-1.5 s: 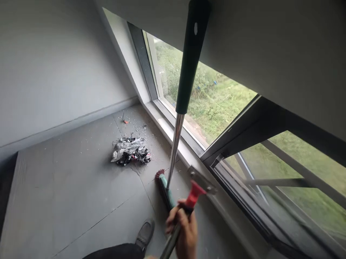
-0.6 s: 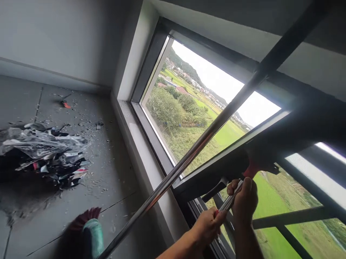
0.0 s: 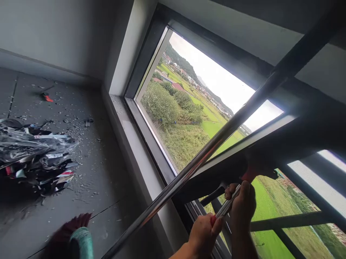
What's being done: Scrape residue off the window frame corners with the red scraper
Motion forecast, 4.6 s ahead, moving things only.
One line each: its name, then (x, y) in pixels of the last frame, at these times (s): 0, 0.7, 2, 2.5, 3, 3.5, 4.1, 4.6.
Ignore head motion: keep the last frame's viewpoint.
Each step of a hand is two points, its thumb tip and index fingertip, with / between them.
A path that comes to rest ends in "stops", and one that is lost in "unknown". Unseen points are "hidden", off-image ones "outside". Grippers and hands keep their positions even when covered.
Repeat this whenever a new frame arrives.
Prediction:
red scraper with metal shaft: (228, 205) (228, 204) (232, 198) (227, 199) (225, 199) (222, 198) stops
left hand: (221, 217)/(214, 230) (223, 215)/(217, 229) (225, 212)/(212, 224) (221, 213)/(212, 230) (217, 211)/(209, 227) (215, 209)/(208, 225) (214, 210)/(204, 225) (214, 210)/(200, 220)
right hand: (245, 182)/(237, 189) (247, 180)/(237, 187) (250, 174)/(242, 181) (247, 177)/(239, 183) (243, 178)/(236, 183) (241, 177)/(232, 182) stops

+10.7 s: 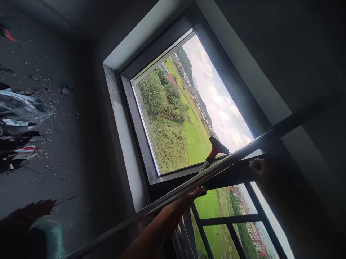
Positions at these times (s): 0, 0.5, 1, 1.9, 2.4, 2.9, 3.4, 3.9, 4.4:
red scraper with metal shaft: (201, 173) (227, 209) (231, 221) (232, 226) (230, 228) (229, 226) (222, 236) (226, 229) (221, 222)
left hand: (203, 188)/(201, 192) (229, 228)/(220, 230) (235, 254)/(222, 246) outside/(225, 258) outside outside outside outside outside
right hand: (248, 162)/(249, 167) (241, 183)/(237, 186) (243, 184)/(243, 192) unknown

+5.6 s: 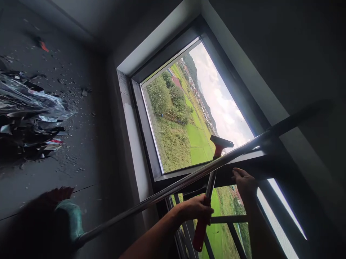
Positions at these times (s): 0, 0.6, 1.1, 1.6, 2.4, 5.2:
red scraper with metal shaft: (209, 190) (211, 193) (209, 191) (209, 191) (209, 192) (238, 219)
right hand: (234, 171)/(233, 169) (236, 164)/(238, 167) (241, 165)/(240, 162) (232, 164)/(235, 164) (235, 166)/(234, 167) (242, 184)/(240, 185)

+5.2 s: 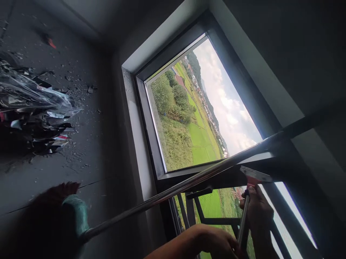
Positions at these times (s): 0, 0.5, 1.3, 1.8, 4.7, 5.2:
red scraper with metal shaft: (244, 222) (236, 223) (269, 232) (265, 225) hidden (268, 229)
right hand: (249, 186)/(246, 187) (243, 184)/(241, 185) (307, 210)/(292, 208) (302, 203)/(289, 205) unknown

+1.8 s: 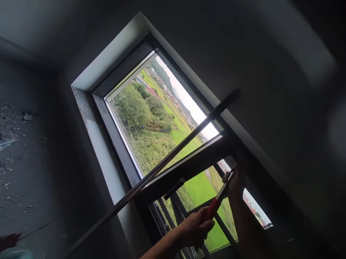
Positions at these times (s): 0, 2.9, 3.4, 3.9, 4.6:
red scraper with metal shaft: (222, 193) hidden (226, 196) (221, 198) (215, 184)
left hand: (218, 224)/(216, 212) (213, 228)/(211, 215) (219, 236)/(218, 222) (208, 229)/(206, 212) (211, 211)/(206, 210)

